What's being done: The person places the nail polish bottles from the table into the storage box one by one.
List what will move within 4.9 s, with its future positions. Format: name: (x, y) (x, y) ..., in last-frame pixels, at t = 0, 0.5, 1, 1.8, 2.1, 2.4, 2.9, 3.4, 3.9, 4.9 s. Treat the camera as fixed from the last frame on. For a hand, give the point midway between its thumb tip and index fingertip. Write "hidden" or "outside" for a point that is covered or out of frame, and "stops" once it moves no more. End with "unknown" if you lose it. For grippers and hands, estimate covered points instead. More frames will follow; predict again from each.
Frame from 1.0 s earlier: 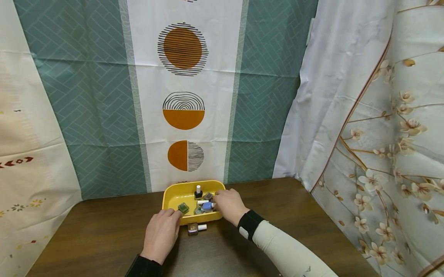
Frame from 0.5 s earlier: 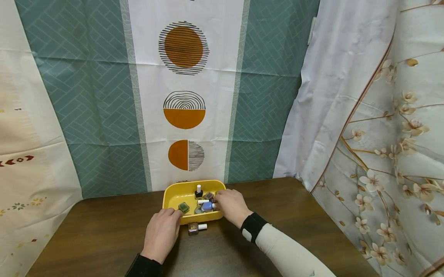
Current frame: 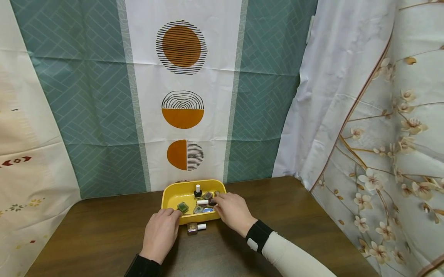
right hand: (212, 206) (207, 210) (206, 216) (202, 229) (202, 230) (202, 231) (201, 230) (201, 231) (201, 232) (200, 235)

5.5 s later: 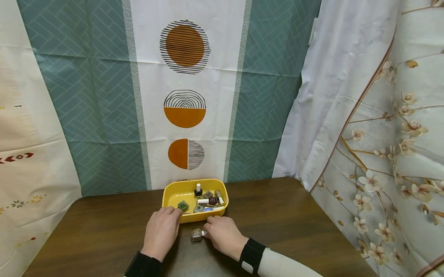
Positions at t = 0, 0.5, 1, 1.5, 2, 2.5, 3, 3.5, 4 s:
bronze glitter nail polish bottle with white cap: (198, 234) (199, 234) (199, 231) (199, 224) (199, 214) (202, 208) stops
right hand: (203, 235) (204, 235) (204, 232) (204, 225) (203, 215) (206, 209) stops

